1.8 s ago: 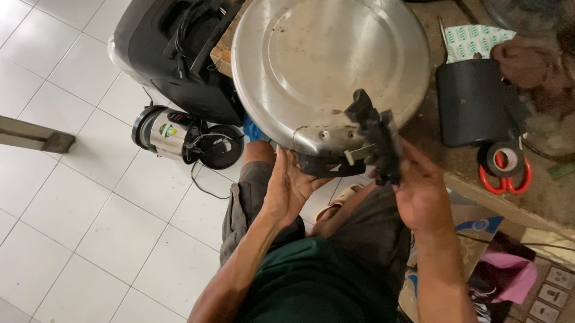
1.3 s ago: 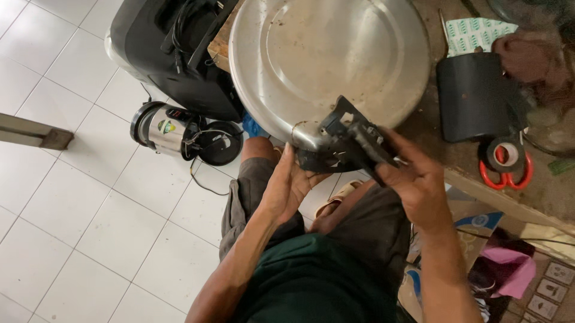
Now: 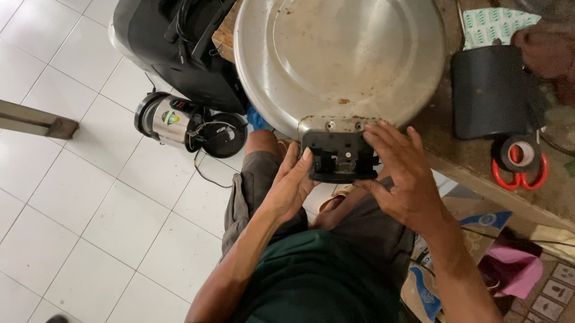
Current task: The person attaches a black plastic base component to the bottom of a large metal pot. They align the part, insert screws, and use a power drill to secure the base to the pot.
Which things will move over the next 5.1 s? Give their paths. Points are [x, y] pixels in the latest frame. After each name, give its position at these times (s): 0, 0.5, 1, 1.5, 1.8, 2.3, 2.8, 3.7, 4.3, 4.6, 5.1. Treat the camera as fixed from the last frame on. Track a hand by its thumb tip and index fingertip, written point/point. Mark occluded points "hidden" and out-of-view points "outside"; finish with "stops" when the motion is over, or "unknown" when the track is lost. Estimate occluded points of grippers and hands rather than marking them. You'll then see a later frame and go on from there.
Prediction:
large round steel pot lid: [340, 49] [339, 52] [339, 53] [338, 51] [338, 51] [336, 53] [337, 52] [345, 27] outside outside [334, 27]
black plastic latch base with metal spring: [341, 156] [338, 164] [334, 158] [339, 153] [341, 157] [342, 159] [341, 158] [366, 110] outside outside [520, 2]
left hand: [307, 158]/[296, 149] [304, 160]/[296, 148] [307, 160]/[307, 146] [311, 151]/[314, 137] [314, 156]/[316, 141] [322, 157]/[318, 138] [318, 151]/[310, 139] [301, 124]/[303, 128] [320, 73]/[342, 41] [324, 82]/[336, 62] [332, 137]/[328, 105]
right hand: [353, 188]/[365, 140] [358, 193]/[360, 153] [356, 183]/[355, 145] [354, 181]/[366, 143] [355, 182]/[371, 148] [343, 191]/[391, 154] [347, 187]/[364, 162] [395, 153]/[421, 108] [448, 37]/outside [495, 11]/outside [540, 59]/[533, 38]

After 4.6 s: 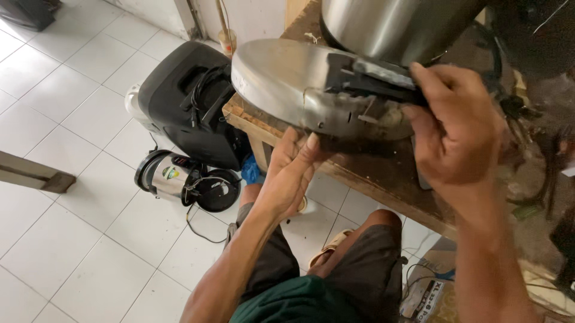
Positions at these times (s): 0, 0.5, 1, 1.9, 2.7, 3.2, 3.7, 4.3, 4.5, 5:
large round steel pot lid: [310, 85] [320, 106] [314, 119] [325, 114] stops
black plastic latch base with metal spring: [376, 81] [436, 97] [405, 126] [349, 155] [352, 174] [342, 178] [334, 184] [335, 190] [336, 201] [356, 237]
left hand: [314, 143]/[322, 129] [321, 184]/[317, 160] [303, 202]/[300, 179] [331, 171]/[328, 144] [338, 189]/[335, 167] [321, 179]/[326, 170] [338, 175]/[333, 168] [325, 177]/[335, 163] [319, 184]/[327, 169] [284, 204]/[285, 201]
right hand: [413, 105]/[419, 70] [457, 131]/[449, 118] [415, 162]/[410, 141] [356, 200]/[358, 173] [332, 203]/[347, 172] [348, 202]/[350, 179] [337, 212]/[341, 196] [334, 214]/[333, 204] [339, 227]/[342, 210] [354, 256]/[351, 248]

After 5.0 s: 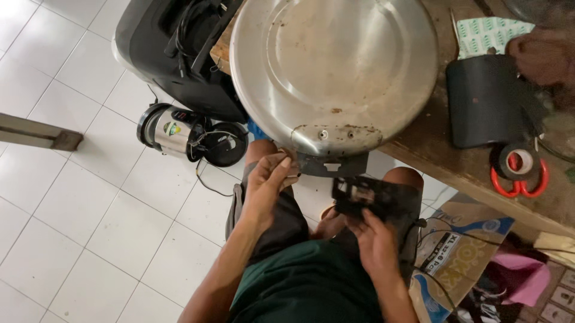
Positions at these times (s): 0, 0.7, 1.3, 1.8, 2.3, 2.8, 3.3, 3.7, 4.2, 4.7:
large round steel pot lid: [333, 59] [330, 57] [329, 46] [332, 48] [329, 45] [336, 43] [341, 43] [359, 38] [354, 41] [364, 52]
black plastic latch base with metal spring: [370, 197] [391, 190] [353, 131] [358, 134] [378, 116] [373, 110] [375, 104] [372, 114] [369, 119] [382, 124]
left hand: [288, 167]/[289, 163] [301, 157]/[306, 148] [308, 148]/[322, 137] [306, 141]/[320, 137] [311, 136]/[328, 134] [317, 127]/[339, 124] [314, 119]/[345, 116] [307, 121]/[337, 113] [299, 119]/[344, 105] [321, 129]/[327, 140]
right hand: [367, 217]/[364, 208] [393, 210]/[399, 200] [365, 154]/[365, 128] [366, 165]/[362, 137] [389, 167]/[397, 125] [392, 158]/[396, 103] [405, 152]/[400, 89] [397, 165]/[390, 102] [396, 171]/[385, 115] [395, 173]/[390, 133]

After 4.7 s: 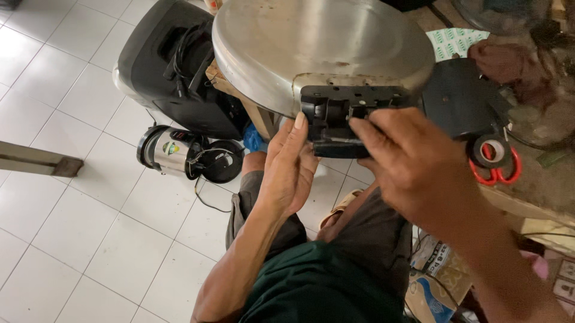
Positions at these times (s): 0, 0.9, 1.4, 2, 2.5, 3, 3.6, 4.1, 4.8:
large round steel pot lid: [322, 49] [312, 43] [308, 48] [304, 62] [306, 70] [308, 78] [311, 78] [312, 80] [311, 67]
black plastic latch base with metal spring: [350, 115] [336, 113] [325, 117] [310, 146] [307, 158] [306, 168] [301, 171] [300, 171] [302, 151]
left hand: [300, 123]/[307, 134] [299, 123]/[304, 107] [291, 128]/[298, 113] [278, 153]/[283, 139] [278, 164]/[285, 154] [279, 171]/[281, 156] [276, 179]/[276, 161] [277, 178]/[278, 160] [272, 155]/[275, 141]
right hand: [367, 158]/[357, 121] [343, 159]/[344, 121] [339, 149]/[347, 109] [351, 157]/[359, 147] [339, 154]/[349, 153] [335, 170]/[347, 156] [329, 172]/[343, 154] [328, 171]/[343, 153] [333, 147]/[341, 137]

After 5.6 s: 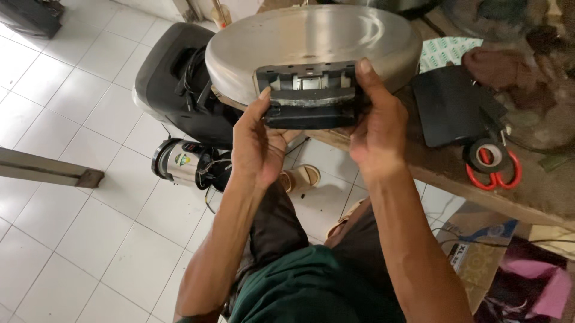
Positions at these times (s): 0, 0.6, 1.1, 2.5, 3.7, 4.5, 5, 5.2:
large round steel pot lid: [313, 49] [301, 53] [306, 82] [305, 88] stops
black plastic latch base with metal spring: [310, 92] [320, 91] [307, 150] [316, 178] stops
large curved black plastic cover: [447, 106] [447, 106] [447, 106] [447, 106] [482, 111] [476, 113] [443, 74] [439, 80]
small black plastic flap piece: hidden hidden hidden [496, 107] [496, 107] [496, 107] [496, 107] [477, 102]
left hand: [269, 100]/[278, 96] [284, 99]/[287, 107] [277, 156]/[283, 160] [287, 186]/[290, 167] [295, 182]/[296, 169] [294, 183]/[295, 175] [289, 182]/[291, 166] [290, 181]/[292, 167]
right hand: [363, 65]/[355, 80] [369, 66]/[359, 77] [343, 130]/[346, 136] [346, 178]/[351, 172] [498, 114]/[472, 120] [477, 123]/[459, 129] [450, 104]/[458, 89] [475, 123]/[504, 97]

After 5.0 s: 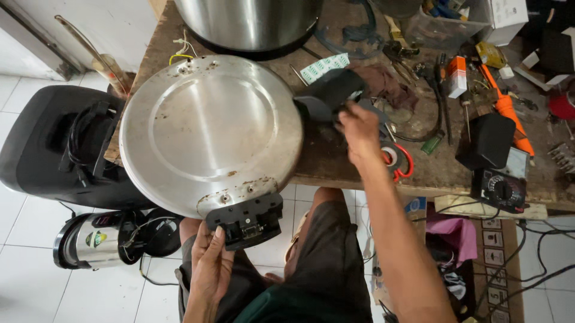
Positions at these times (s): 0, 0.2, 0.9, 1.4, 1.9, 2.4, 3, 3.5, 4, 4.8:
small black plastic flap piece: [377, 117] [363, 113] [399, 114] [371, 123] [370, 122] [337, 138] [326, 143] [246, 204] [220, 219] [218, 209]
left hand: [220, 234]/[218, 215] [221, 233]/[221, 216] [221, 234]/[221, 216] [224, 233]/[224, 218] [224, 233]/[225, 218] [222, 236]/[223, 229] [221, 237]/[222, 218] [225, 232]/[222, 218] [220, 234]/[223, 222] [224, 229]/[223, 213]
right hand: [344, 118]/[346, 103] [368, 129]/[382, 103] [408, 136]/[389, 122] [394, 133]/[365, 130] [380, 142]/[373, 147] [347, 166]/[347, 145] [335, 172]/[336, 148] [285, 222]/[275, 189] [266, 231]/[248, 207] [258, 217]/[249, 193]

